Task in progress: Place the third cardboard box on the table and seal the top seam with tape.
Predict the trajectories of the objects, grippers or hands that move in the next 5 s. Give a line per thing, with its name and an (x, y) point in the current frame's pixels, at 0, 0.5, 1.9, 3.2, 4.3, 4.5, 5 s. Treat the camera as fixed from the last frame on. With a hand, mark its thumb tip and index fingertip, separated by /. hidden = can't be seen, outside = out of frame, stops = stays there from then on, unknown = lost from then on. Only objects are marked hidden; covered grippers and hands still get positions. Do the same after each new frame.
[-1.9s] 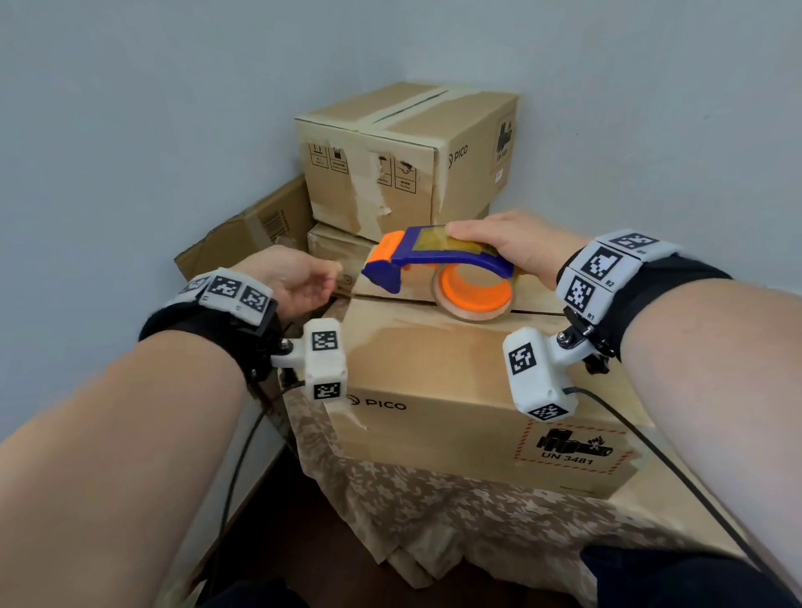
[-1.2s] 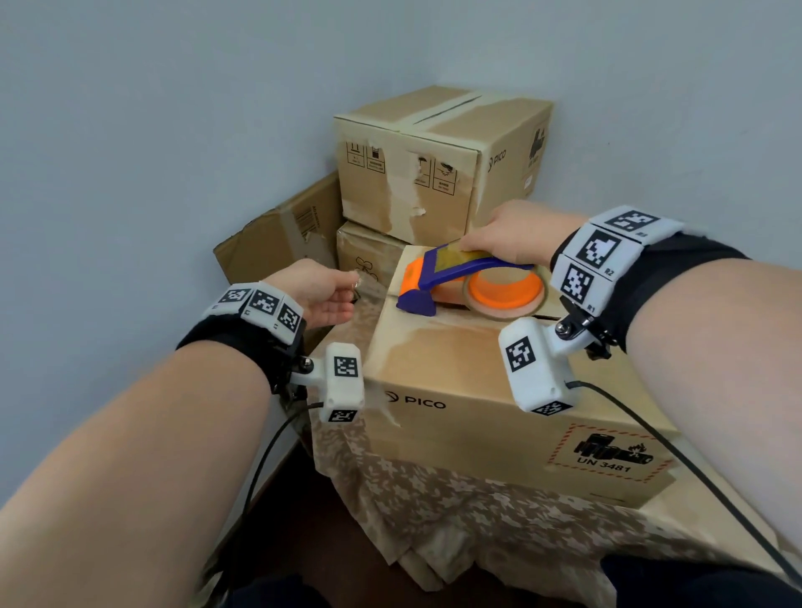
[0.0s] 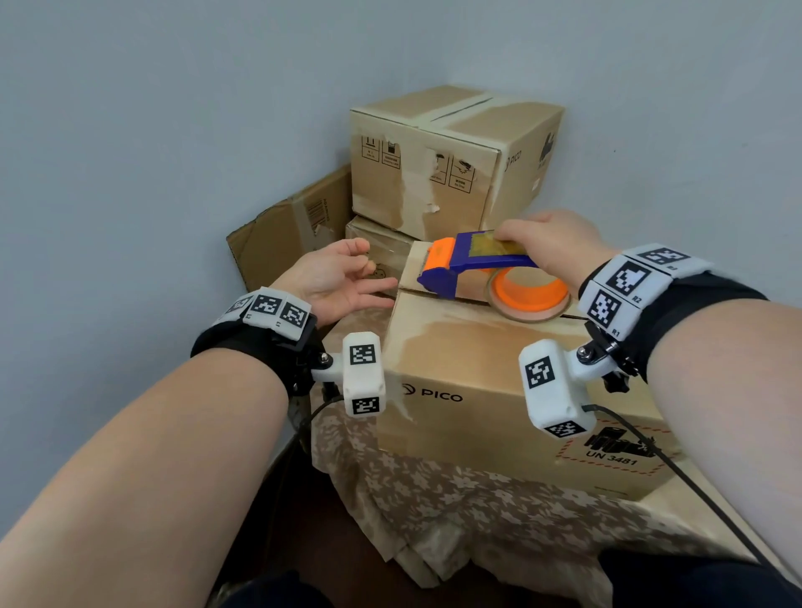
blue and orange tape dispenser: (493, 268) (476, 273) (467, 279) (483, 291) (470, 397) (467, 403) (475, 412)
PICO cardboard box: (516, 381) (516, 381) (516, 381) (502, 390) (496, 391) (497, 392) (518, 415)
left hand: (370, 268)/(372, 254) (343, 289)/(362, 281) (398, 250)/(424, 306) (414, 358)/(434, 301) (436, 251)/(427, 276) (445, 250)/(440, 277) (489, 268)/(474, 304)
right hand: (490, 229)/(508, 252) (468, 238)/(500, 254) (472, 245)/(487, 257) (480, 253)/(503, 273) (453, 373)/(465, 366) (451, 376)/(465, 369) (465, 389)/(489, 383)

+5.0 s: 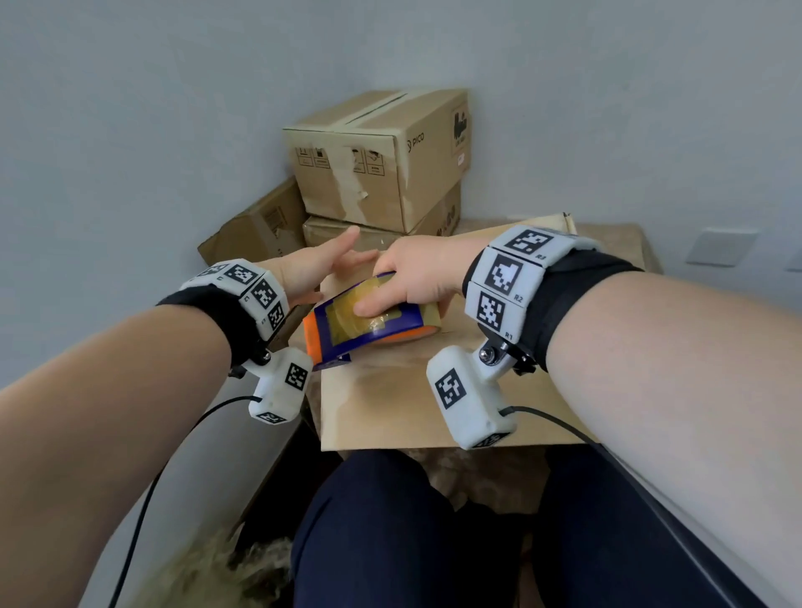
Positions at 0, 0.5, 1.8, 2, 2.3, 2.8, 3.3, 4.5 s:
blue and orange tape dispenser: (370, 325) (425, 314) (401, 327) (408, 331) (433, 327) (422, 333) (410, 334) (469, 331)
PICO cardboard box: (449, 345) (464, 348) (436, 357) (432, 359) (426, 357) (413, 363) (398, 367) (407, 362)
left hand: (365, 221)/(386, 258) (372, 230)/(383, 253) (401, 246)/(392, 247) (398, 248)/(393, 246) (396, 248)/(388, 245) (437, 240)/(398, 249) (440, 237)/(420, 257) (439, 249)/(422, 253)
right hand: (351, 305)/(384, 306) (403, 300)/(448, 298) (388, 316)/(433, 316) (397, 320)/(444, 317) (416, 315)/(463, 310) (405, 319)/(446, 319) (394, 325)/(441, 327) (449, 313)/(496, 310)

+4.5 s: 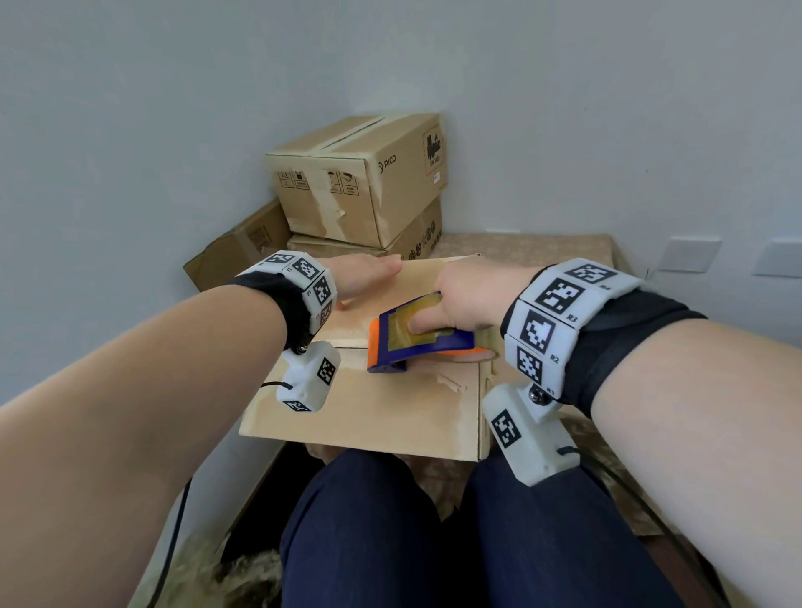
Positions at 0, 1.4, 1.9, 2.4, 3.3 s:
blue and orange tape dispenser: (426, 337) (455, 276) (527, 276) (545, 281) (640, 313)
PICO cardboard box: (376, 370) (410, 336) (410, 330) (432, 330) (457, 333)
left hand: (402, 262)/(390, 266) (420, 333)/(397, 284) (416, 326)/(395, 281) (498, 330)/(472, 287) (489, 328)/(472, 270)
right hand: (406, 321)/(451, 318) (449, 245)/(482, 258) (519, 247)/(548, 263) (540, 250)/(572, 268) (626, 280)/(663, 307)

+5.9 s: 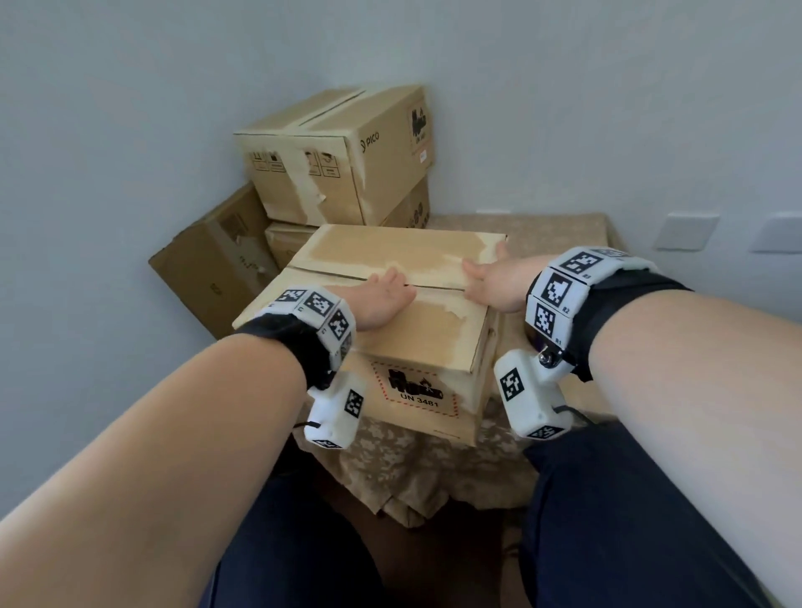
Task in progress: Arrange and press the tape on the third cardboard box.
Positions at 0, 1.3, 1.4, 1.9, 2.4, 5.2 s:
blue and orange tape dispenser: hidden hidden hidden (532, 271) (532, 271) (569, 273)
PICO cardboard box: (388, 320) (378, 309) (381, 321) (381, 321) (381, 321) (444, 290)
left hand: (389, 292)/(388, 295) (409, 253)/(394, 272) (406, 257)/(388, 276) (339, 271)/(311, 283) (289, 275)/(274, 295) (494, 268)/(476, 247)
right hand: (473, 278)/(473, 254) (419, 299)/(411, 269) (423, 296)/(420, 268) (441, 285)/(456, 258) (453, 288)/(456, 262) (538, 313)/(554, 299)

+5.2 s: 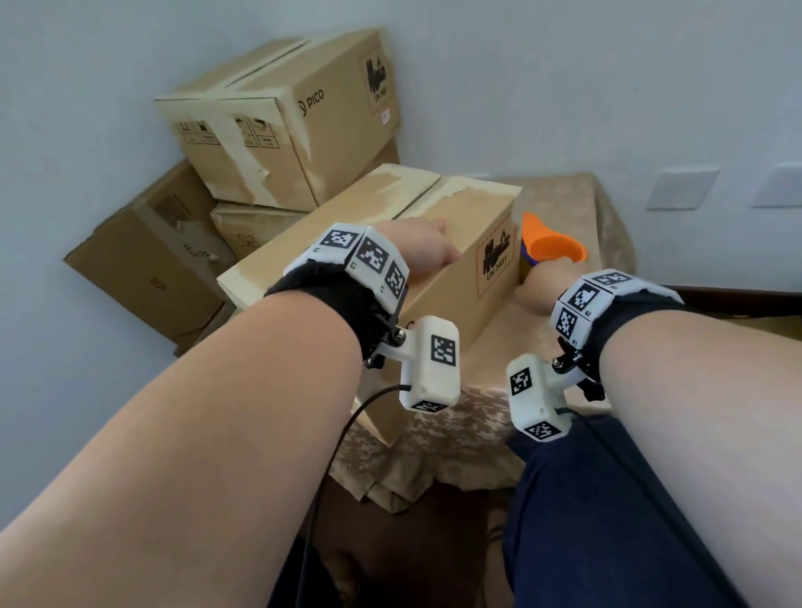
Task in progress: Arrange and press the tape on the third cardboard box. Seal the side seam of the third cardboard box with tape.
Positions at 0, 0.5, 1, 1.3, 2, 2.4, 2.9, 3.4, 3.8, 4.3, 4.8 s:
blue and orange tape dispenser: (549, 247) (556, 254) (507, 197) (465, 149) (459, 191) (457, 197) (457, 197) (457, 197) (459, 203) (415, 210) (369, 225)
PICO cardboard box: (395, 282) (395, 283) (385, 297) (368, 304) (421, 285) stops
left hand: (455, 251)/(437, 225) (436, 242)/(426, 232) (288, 279)/(323, 246) (261, 315)/(307, 276) (394, 294)/(405, 256) (435, 339)/(423, 245) (426, 347)/(416, 252) (414, 345)/(417, 270) (383, 334)/(415, 259) (329, 235)/(339, 248) (302, 220)/(328, 239)
right hand: (515, 294)/(534, 276) (502, 309)/(523, 280) (528, 203)/(525, 221) (433, 206)/(437, 184) (408, 313)/(420, 241) (412, 317)/(419, 258) (411, 316)/(422, 261) (414, 313)/(426, 265) (417, 279)/(416, 229) (405, 203)/(444, 224) (353, 181)/(399, 225)

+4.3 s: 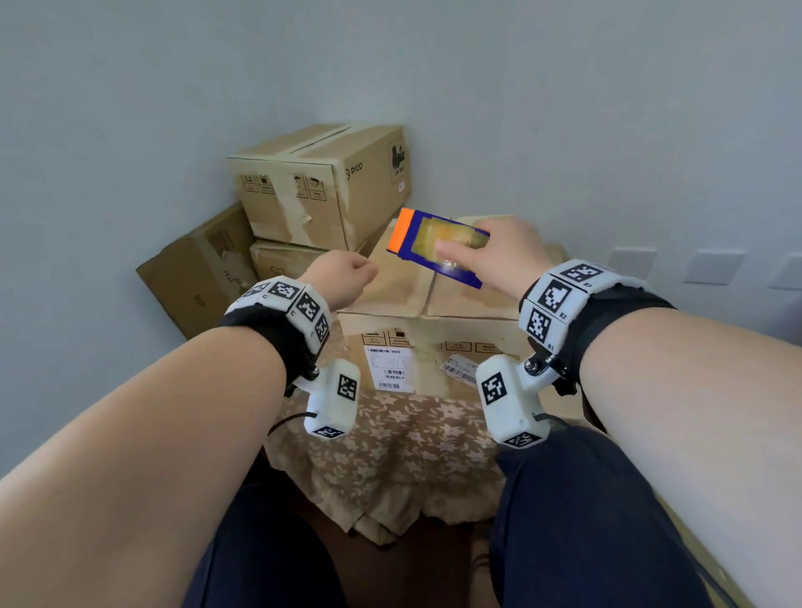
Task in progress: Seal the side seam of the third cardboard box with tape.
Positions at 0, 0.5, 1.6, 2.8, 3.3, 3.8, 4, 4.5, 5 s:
blue and orange tape dispenser: (440, 248) (410, 253) (416, 271) (396, 294) (397, 295) (400, 296) (400, 295) (385, 277) (418, 278)
left hand: (374, 262)/(377, 273) (358, 248)/(375, 263) (325, 288)/(331, 291) (310, 305)/(312, 314) (309, 293)/(314, 310) (306, 307)/(310, 324) (314, 312)/(318, 324) (283, 270)/(286, 284) (298, 277)/(299, 293)
right hand: (437, 241)/(460, 259) (413, 220)/(429, 256) (415, 234)/(439, 262) (380, 260)/(413, 271) (386, 261)/(421, 273) (391, 262)/(418, 278) (395, 261)/(414, 271) (372, 238)/(401, 266) (400, 242)/(439, 254)

